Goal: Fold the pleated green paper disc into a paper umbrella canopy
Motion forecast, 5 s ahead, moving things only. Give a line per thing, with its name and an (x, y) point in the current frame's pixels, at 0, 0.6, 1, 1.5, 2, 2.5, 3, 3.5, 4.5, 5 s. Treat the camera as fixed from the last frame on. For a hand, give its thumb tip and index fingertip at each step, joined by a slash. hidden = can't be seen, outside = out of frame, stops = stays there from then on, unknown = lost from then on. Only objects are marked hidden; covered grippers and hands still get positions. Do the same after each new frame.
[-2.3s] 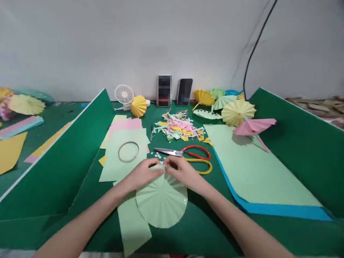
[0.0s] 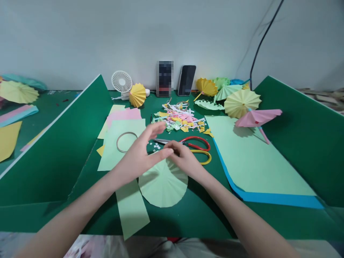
left hand: (171, 150)/(166, 122) (163, 155)/(162, 158) (164, 156)/(162, 160) (163, 157)/(161, 160) (162, 157)/(163, 159) (162, 156)/(159, 156) (162, 156)/(158, 157) stops
right hand: (167, 151)/(164, 152) (165, 152)/(163, 154) (165, 153)/(163, 156) (165, 152)/(164, 155) (168, 151)/(167, 154) (174, 141)/(175, 143) (163, 153)/(165, 157) (164, 153)/(162, 154) (165, 152)/(163, 155) (163, 156)/(164, 158)

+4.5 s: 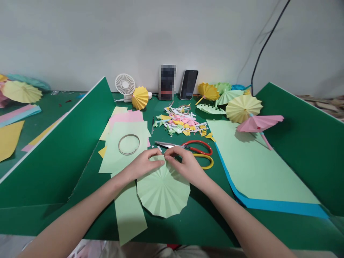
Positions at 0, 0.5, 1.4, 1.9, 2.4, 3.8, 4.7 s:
pleated light green paper disc: (163, 186) (162, 185) (162, 190) (162, 190) (163, 185) (165, 182) (164, 176)
left hand: (164, 160)/(162, 162) (164, 161)/(161, 162) (164, 164)/(161, 165) (165, 165)/(161, 165) (163, 161)/(161, 162) (164, 159)/(164, 159) (160, 154)/(159, 154)
right hand: (168, 156)/(165, 158) (166, 159)/(166, 161) (168, 164)/(167, 165) (169, 165)/(168, 165) (168, 159)/(165, 157) (168, 156)/(167, 157) (178, 144)/(179, 148)

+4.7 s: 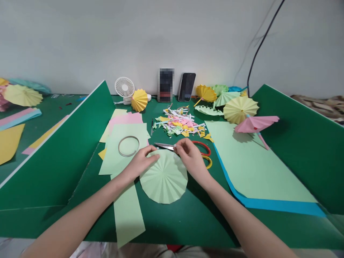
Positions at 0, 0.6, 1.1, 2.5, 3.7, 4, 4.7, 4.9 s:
pleated light green paper disc: (163, 176) (167, 176) (167, 185) (166, 183) (163, 179) (163, 185) (163, 188) (163, 188)
left hand: (159, 155)/(158, 155) (161, 158)/(161, 154) (164, 162)/(164, 163) (163, 159)/(163, 161) (162, 158)/(163, 157) (164, 161)/(163, 163) stops
right hand: (177, 145)/(178, 149) (170, 153)/(168, 154) (168, 159)/(167, 162) (165, 157)/(162, 158) (170, 152)/(165, 152) (168, 158)/(167, 160) (168, 161)/(167, 163) (168, 161)/(167, 162)

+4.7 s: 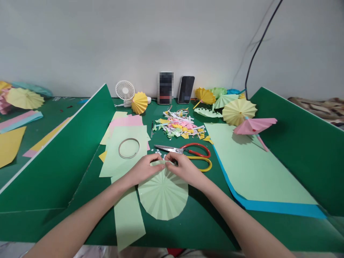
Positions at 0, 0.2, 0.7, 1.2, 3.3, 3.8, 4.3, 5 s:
pleated light green paper disc: (163, 190) (163, 190) (163, 190) (164, 185) (164, 182) (163, 183) (165, 183) (164, 179)
right hand: (168, 163)/(167, 165) (168, 163)/(167, 164) (168, 163)/(167, 165) (166, 159)/(165, 161) (172, 155)/(168, 153) (172, 155)/(167, 154) (173, 156)/(168, 156) (174, 155)/(171, 156)

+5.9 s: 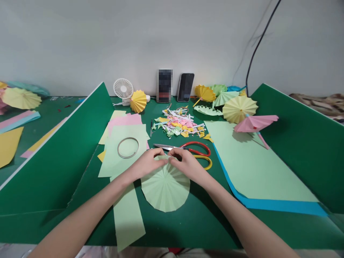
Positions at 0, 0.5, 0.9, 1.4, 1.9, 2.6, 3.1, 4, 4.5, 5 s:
right hand: (170, 158)/(170, 161) (169, 154)/(166, 155) (170, 154)/(168, 157) (173, 151)/(171, 153) (174, 149)/(170, 153) (171, 160)/(170, 161) (173, 152)/(169, 151) (170, 154)/(167, 155) (171, 154)/(168, 155) (176, 151)/(175, 153)

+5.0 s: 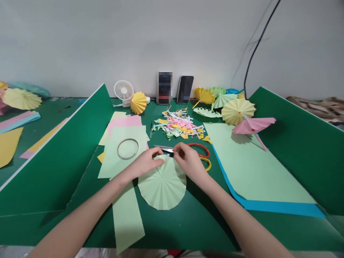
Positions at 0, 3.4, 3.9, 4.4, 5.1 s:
pleated light green paper disc: (162, 182) (176, 154) (191, 166) (184, 166) (181, 166)
right hand: (175, 152)/(175, 154) (178, 125)/(171, 128) (197, 123)/(180, 138) (188, 137)/(182, 136) (181, 140)/(175, 136)

